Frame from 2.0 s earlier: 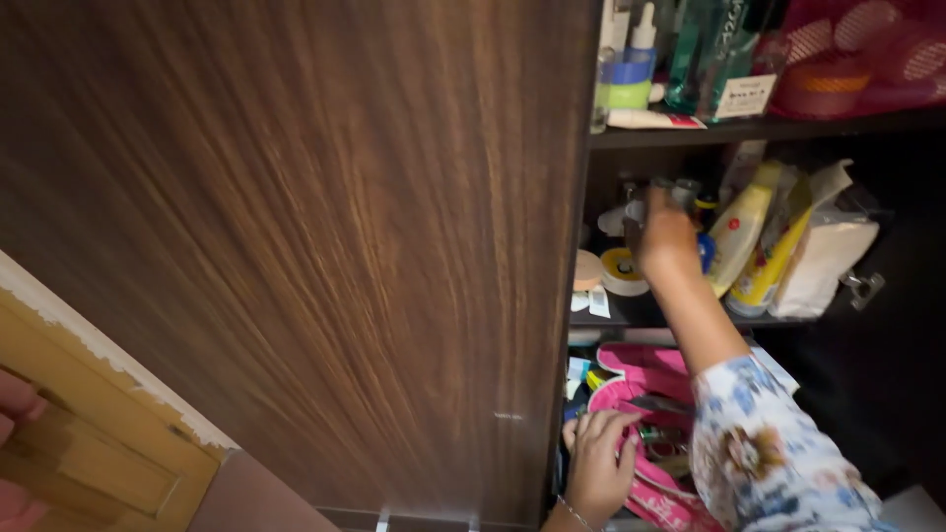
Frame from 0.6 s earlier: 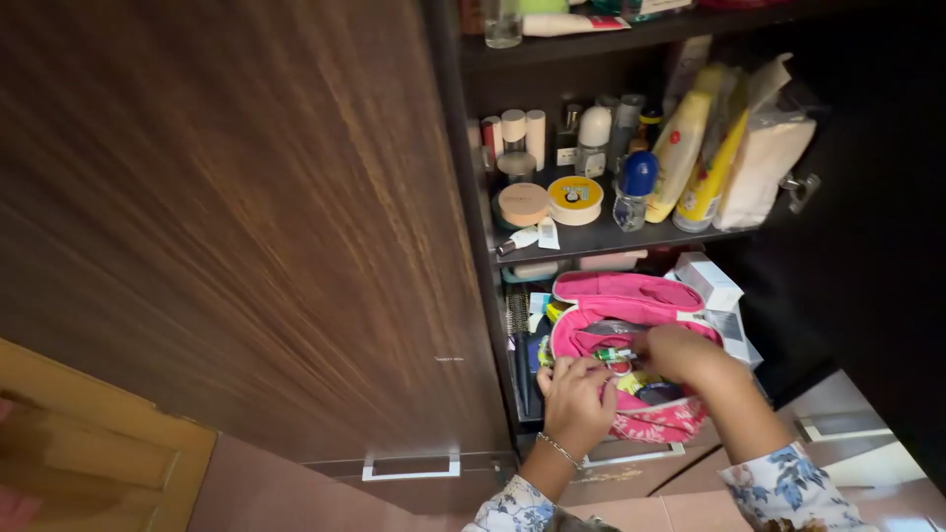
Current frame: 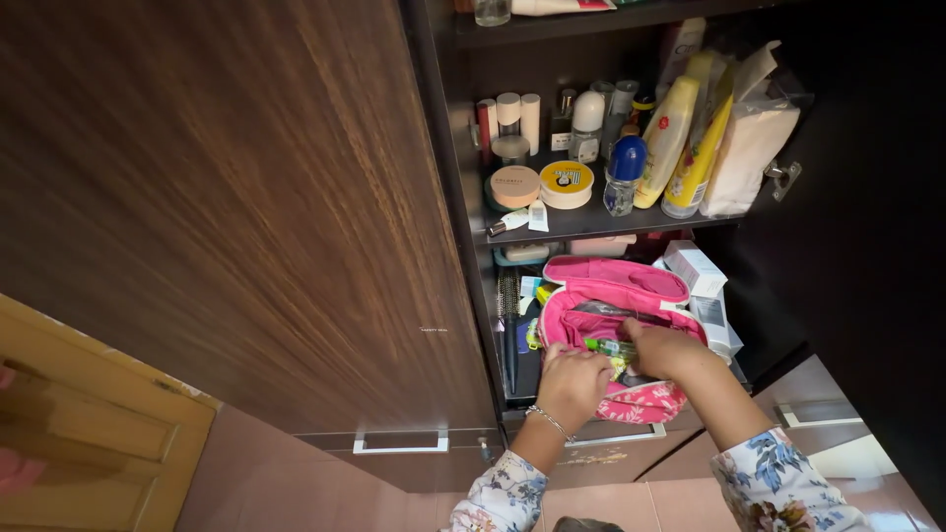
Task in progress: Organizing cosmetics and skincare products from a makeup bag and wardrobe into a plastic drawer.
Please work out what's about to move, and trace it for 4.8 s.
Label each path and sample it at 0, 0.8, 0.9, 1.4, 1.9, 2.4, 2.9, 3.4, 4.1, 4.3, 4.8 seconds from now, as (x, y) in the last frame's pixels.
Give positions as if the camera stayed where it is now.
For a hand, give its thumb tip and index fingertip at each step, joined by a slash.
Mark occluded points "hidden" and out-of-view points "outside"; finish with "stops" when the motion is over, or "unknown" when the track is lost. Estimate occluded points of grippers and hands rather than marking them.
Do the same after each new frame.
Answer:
pink floral makeup bag: (621, 337) (619, 341) (618, 343) (620, 348) (620, 348) (620, 348) (620, 348) (605, 346) (597, 345) (600, 349) (574, 342)
small yellow bottle with green cap: (616, 366) (607, 371) (608, 368) (622, 327) (592, 276) (580, 120) (595, 154) (573, 137) stops
silver jar: hidden hidden hidden (623, 371) (623, 371) (623, 371) (623, 371) (623, 371) (604, 362) (598, 296) hidden
left hand: (609, 372)/(609, 374) (601, 384)/(589, 361) (604, 385)/(589, 360) (604, 335)/(595, 316) (591, 290)/(588, 265) (596, 247)/(565, 212) (596, 244)/(571, 209) (591, 332)/(591, 325) (576, 365)/(590, 330) (554, 330)/(560, 298) (554, 256)/(534, 218)
right hand: (634, 371)/(627, 333) (616, 376)/(612, 320) (615, 373)/(609, 322) (640, 332)/(630, 306) (596, 282)/(606, 243) (591, 114)/(609, 66) (596, 139)/(616, 89) (617, 327)/(620, 329) (606, 391)/(603, 341) (594, 329)/(596, 276) (526, 154)/(547, 100)

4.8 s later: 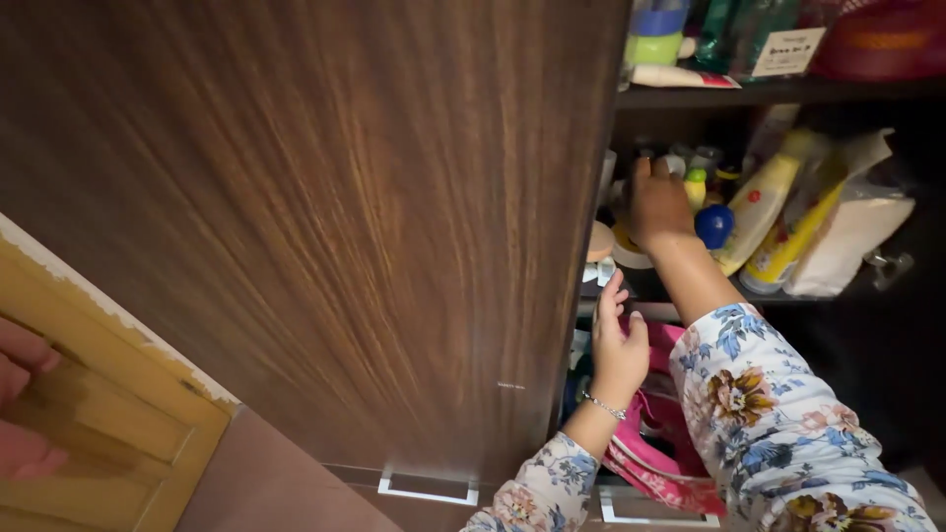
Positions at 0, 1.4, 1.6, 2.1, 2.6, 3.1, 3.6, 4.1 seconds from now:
left hand: (636, 318)/(620, 274) (631, 288)/(597, 249) (633, 285)/(603, 242) (625, 291)/(596, 245) (603, 323)/(574, 286) (619, 330)/(583, 286) (623, 339)/(596, 286) (622, 360)/(622, 305)
right hand: (613, 207)/(644, 157) (635, 214)/(636, 205) (651, 248)/(643, 234) (657, 263)/(633, 237) (600, 274)/(624, 251) (625, 282)/(621, 268) (649, 285)/(629, 253) (678, 317)/(664, 292)

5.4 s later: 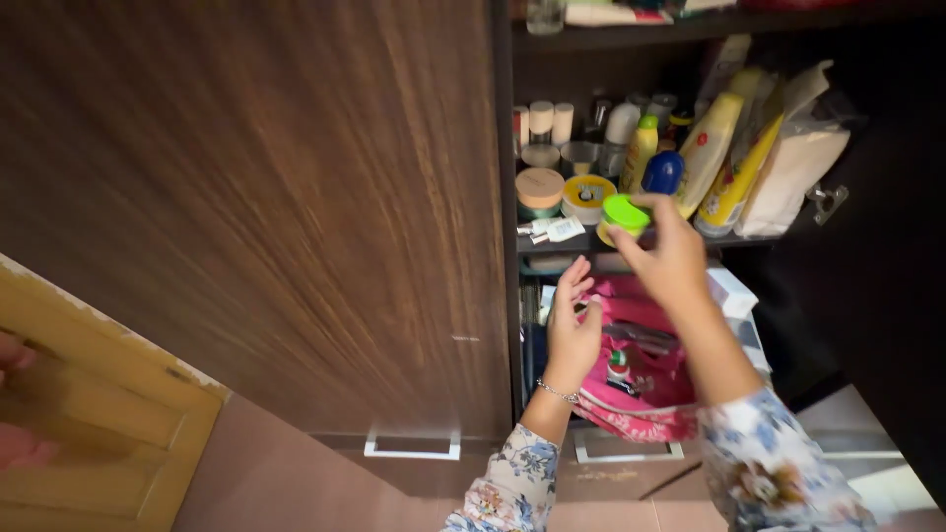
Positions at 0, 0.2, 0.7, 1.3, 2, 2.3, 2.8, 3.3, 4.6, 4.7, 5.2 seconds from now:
small yellow jar with green lid: (624, 219) (592, 182) (584, 187) stops
slim green bottle: (618, 365) (618, 365) (618, 365) (614, 362) (637, 218) (640, 208) (630, 194) (630, 198) (615, 189) stops
left hand: (600, 299)/(586, 259) (590, 286)/(569, 249) (593, 298)/(586, 267) (608, 386)/(603, 345) (630, 259)/(623, 227) (632, 255)/(631, 220) (632, 252)/(627, 219) (634, 241)/(628, 204) (627, 248)/(627, 210) (620, 277)/(631, 257) (587, 399)/(586, 352)
right hand: (613, 232)/(637, 205) (583, 190)/(604, 167) (639, 236)/(642, 227) (629, 374)/(625, 351) (631, 242)/(650, 226) (637, 242)/(650, 235) (649, 247)/(648, 235) (643, 251)/(646, 230) (655, 264)/(647, 239) (671, 286)/(656, 274) (624, 396)/(617, 359)

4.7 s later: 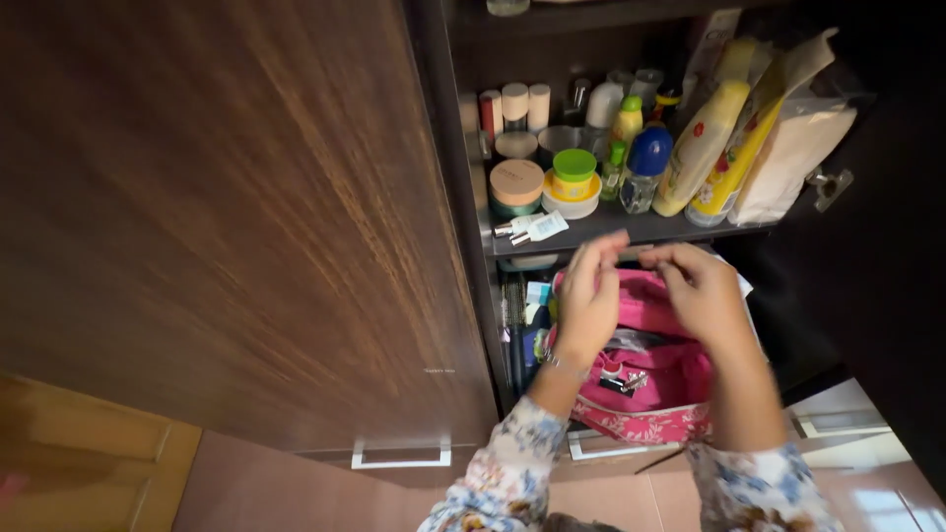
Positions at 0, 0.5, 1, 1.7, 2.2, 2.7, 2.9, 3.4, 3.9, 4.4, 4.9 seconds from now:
pink floral makeup bag: (645, 366) (625, 346) (620, 346) (610, 346) (606, 350) (588, 358) (589, 352) (606, 342) (613, 343) (615, 343) (620, 345)
small round red tin: hidden (598, 355) (598, 355) (604, 351) (610, 348) (508, 188) (512, 175) (495, 179) stops
left hand: (609, 261)/(620, 239) (581, 387)/(578, 339) (574, 393)/(583, 372) (567, 416)/(565, 413) (595, 392)/(570, 351) (598, 383)/(574, 360) (590, 382)/(573, 363) (579, 376)/(585, 367) (591, 431)/(583, 412) (565, 401)/(535, 377) (553, 390)/(521, 358)
right hand: (664, 267)/(647, 255) (619, 381)/(610, 343) (623, 403)/(614, 356) (584, 376)/(578, 346) (627, 340)/(619, 345) (527, 184)/(524, 161) (521, 173)/(527, 162) (613, 349)/(606, 353) (591, 357)/(595, 339) (577, 374)/(577, 374) (564, 398)/(578, 370)

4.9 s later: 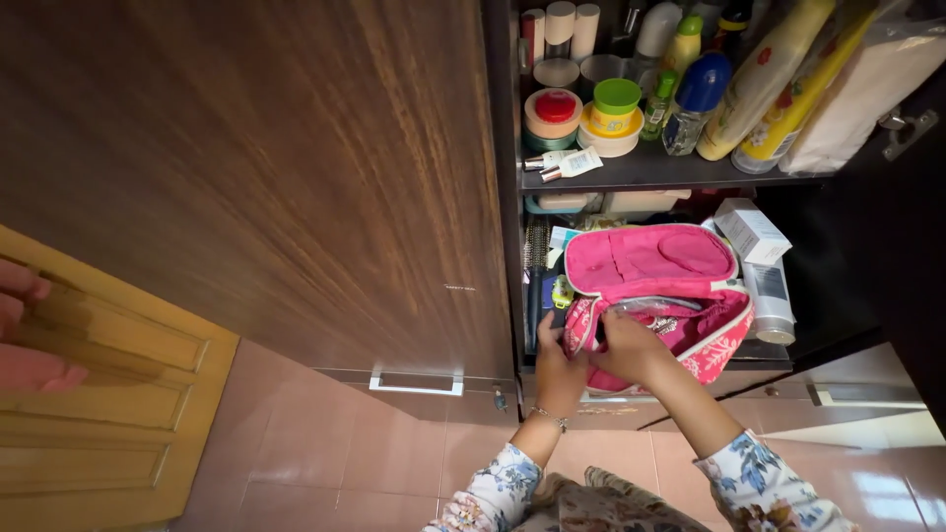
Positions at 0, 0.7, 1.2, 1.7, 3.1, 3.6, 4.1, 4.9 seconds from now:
pale pink lip tube: hidden (593, 327) (601, 317) (641, 311) (623, 113) hidden hidden hidden
black lipstick: hidden hidden hidden (636, 340) (587, 212) (577, 195) (578, 195) (604, 120)
left hand: (580, 347)/(550, 313) (584, 320)/(574, 302) (587, 310)/(581, 302) (604, 342)/(569, 297) (573, 237)/(580, 224) (572, 226)/(578, 209) (574, 223)/(575, 204) (589, 179)/(576, 155)
right hand: (590, 356)/(607, 329) (592, 329)/(601, 301) (599, 324)/(594, 302) (642, 324)/(642, 305) (628, 118)/(645, 87) (556, 45)/(565, 21) (559, 58)/(558, 59) (603, 130)/(614, 89)

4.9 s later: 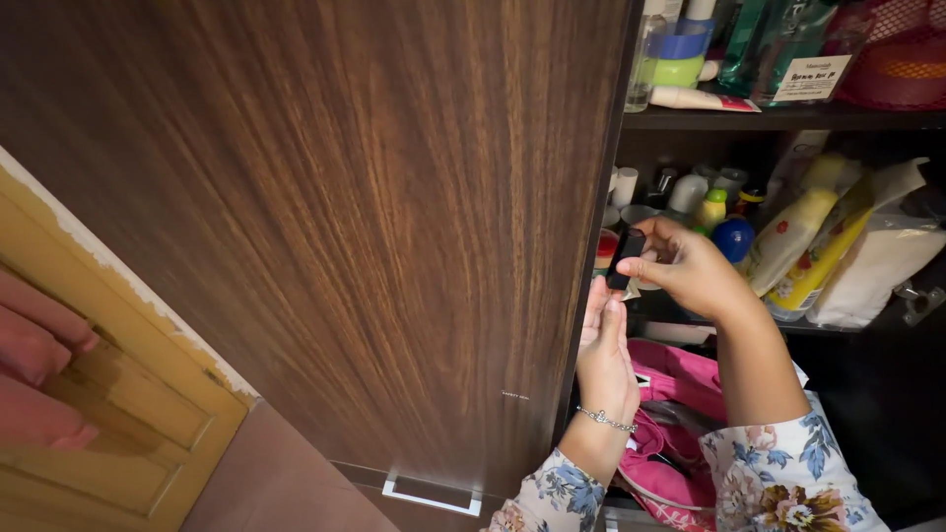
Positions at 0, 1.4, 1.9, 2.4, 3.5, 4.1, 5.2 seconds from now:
dark brown lipstick: hidden hidden hidden hidden (604, 286) (634, 217) hidden
left hand: (610, 304)/(598, 282) (609, 306)/(605, 284) (602, 295)/(595, 275) (599, 294)/(592, 274) (618, 304)/(609, 279) (628, 277)/(599, 250) (605, 305)/(614, 303)
right hand: (624, 266)/(633, 235) (603, 172)/(594, 181) (598, 175)/(597, 178) (601, 186)/(604, 185) (637, 223)/(602, 221) (610, 237)/(613, 223) (589, 183)/(586, 190)

